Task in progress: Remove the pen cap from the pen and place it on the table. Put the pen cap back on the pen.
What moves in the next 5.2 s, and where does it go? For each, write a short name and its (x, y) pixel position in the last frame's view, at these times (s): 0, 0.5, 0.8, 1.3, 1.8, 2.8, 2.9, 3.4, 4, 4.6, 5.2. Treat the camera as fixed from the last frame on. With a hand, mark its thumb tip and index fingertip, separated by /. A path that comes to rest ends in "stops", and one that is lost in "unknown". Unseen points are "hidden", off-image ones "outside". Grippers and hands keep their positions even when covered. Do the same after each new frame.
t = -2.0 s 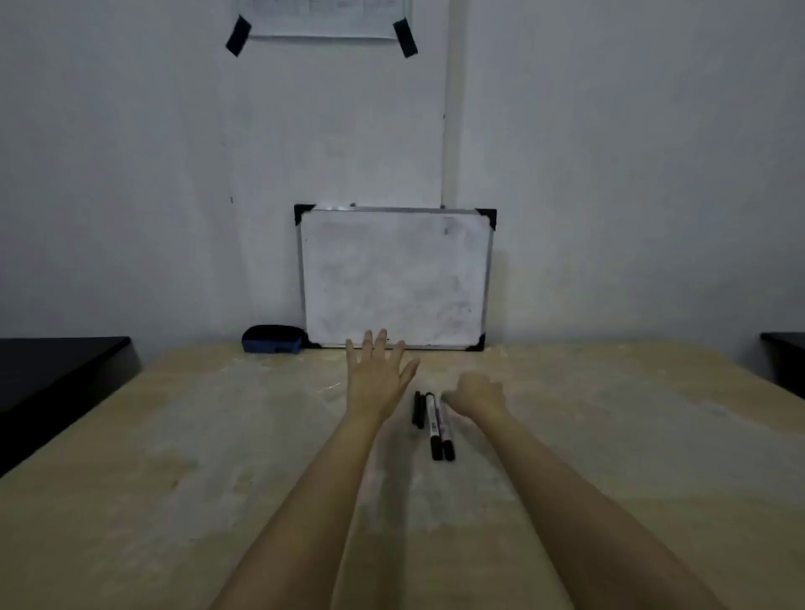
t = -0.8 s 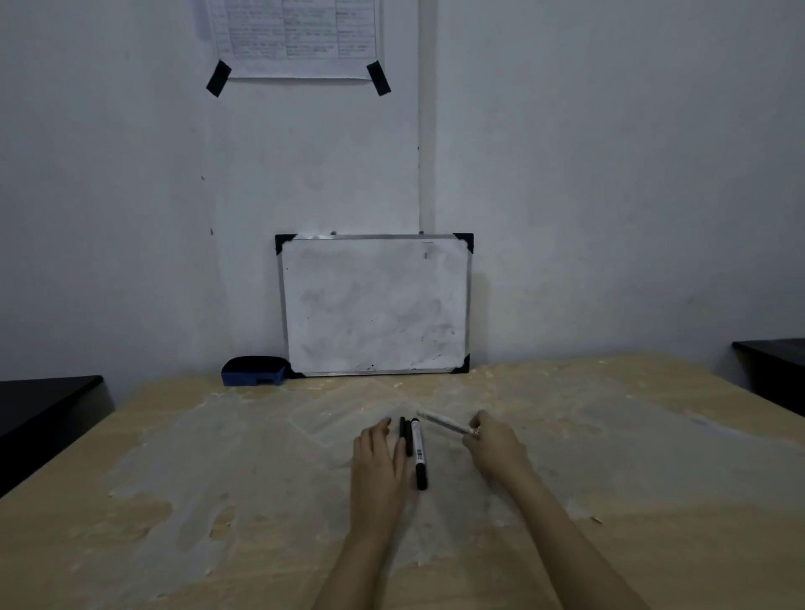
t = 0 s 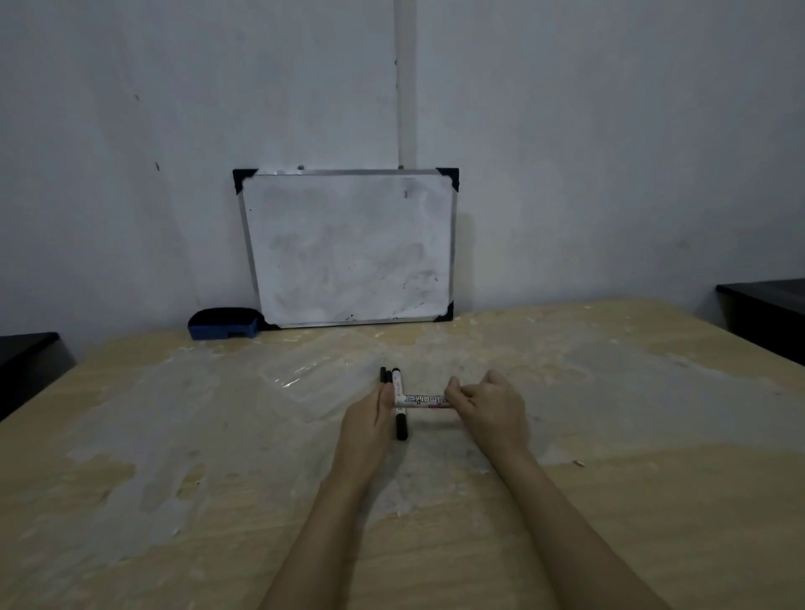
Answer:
white marker with worn label and black cap: (431, 401) (451, 389) (434, 387) (380, 349) (428, 369) (449, 375) (448, 379) (443, 377) (450, 352) (431, 392) (426, 398)
dark ink cartridge: hidden hidden hidden (352, 403) (309, 352) (317, 382) stops
small white marker end plug: hidden (361, 413) (371, 415) (371, 415) (371, 415) (371, 415) (371, 415) (371, 415) (375, 414) (384, 396) (384, 401)
left hand: (395, 381)/(404, 406) (365, 401)/(356, 411) (360, 370)/(363, 378) (351, 387)/(377, 390) (305, 353)/(296, 354) (360, 377)/(360, 370) (357, 372)/(355, 364) (345, 374)/(351, 364) (377, 404)/(362, 397) (382, 398)/(385, 386) (381, 397)/(389, 395)
right hand: (449, 378)/(455, 416) (469, 368)/(469, 384) (447, 367)/(455, 393) (367, 338)/(387, 315) (429, 361)/(437, 381) (449, 371)/(453, 377) (449, 375)/(452, 381) (446, 378)/(447, 380) (458, 359)/(453, 360) (435, 390)/(437, 386) (435, 395)/(430, 396)

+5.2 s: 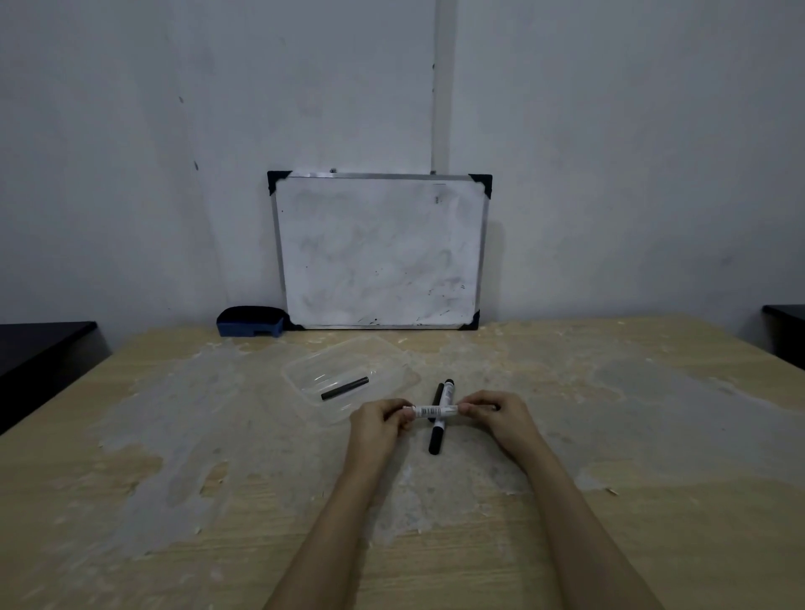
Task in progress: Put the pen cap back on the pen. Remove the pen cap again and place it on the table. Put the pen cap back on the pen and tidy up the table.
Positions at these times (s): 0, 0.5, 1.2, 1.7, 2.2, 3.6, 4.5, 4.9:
white marker with worn label and black cap: (450, 410) (453, 394) (441, 390) (437, 416) stops
white marker with black cap and black end: (441, 420) (441, 420) (417, 368) (437, 355) (446, 395) (415, 332) (448, 404) (477, 387)
black ink refill stick: (436, 399) (436, 399) (436, 399) (436, 399) (436, 399) hidden hidden (416, 385)
grey ink cartridge: hidden hidden hidden hidden hidden (397, 401) (356, 405) (356, 405)
small black marker end plug: hidden hidden (420, 328) (406, 337) hidden (416, 430) stops
left hand: (404, 407)/(412, 405) (421, 379)/(410, 374) (418, 390)/(414, 400) (414, 377)/(413, 374) (412, 389)/(416, 401) (377, 377)/(409, 381) (411, 388)/(401, 389) (398, 407)/(389, 391)
right hand: (459, 408)/(454, 409) (466, 391)/(461, 394) (451, 392)/(459, 398) (442, 362)/(433, 351) (432, 391)/(431, 389) (442, 349)/(424, 349) (453, 402)/(453, 400) (477, 389)/(468, 380)

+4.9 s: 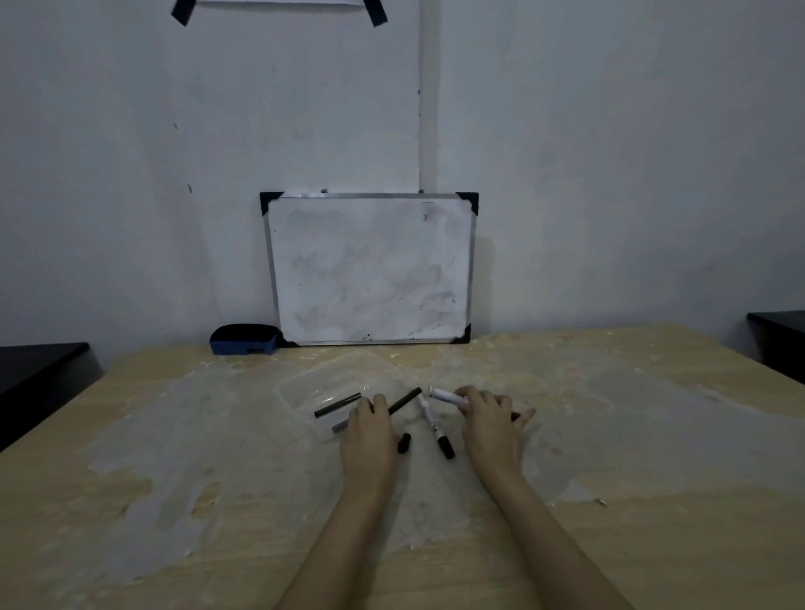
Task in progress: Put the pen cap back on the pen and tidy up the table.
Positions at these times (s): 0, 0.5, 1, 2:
white marker with black cap and black end: (465, 401) (438, 393) (448, 402) (438, 411)
small black marker end plug: (404, 443) (398, 429) (392, 416) (398, 421)
left hand: (390, 422)/(381, 406) (403, 398)/(391, 372) (395, 415)/(400, 412) (393, 419)/(403, 417)
right hand: (468, 403)/(459, 393) (447, 404)/(438, 390) (461, 426)/(439, 406) (441, 406)/(423, 398)

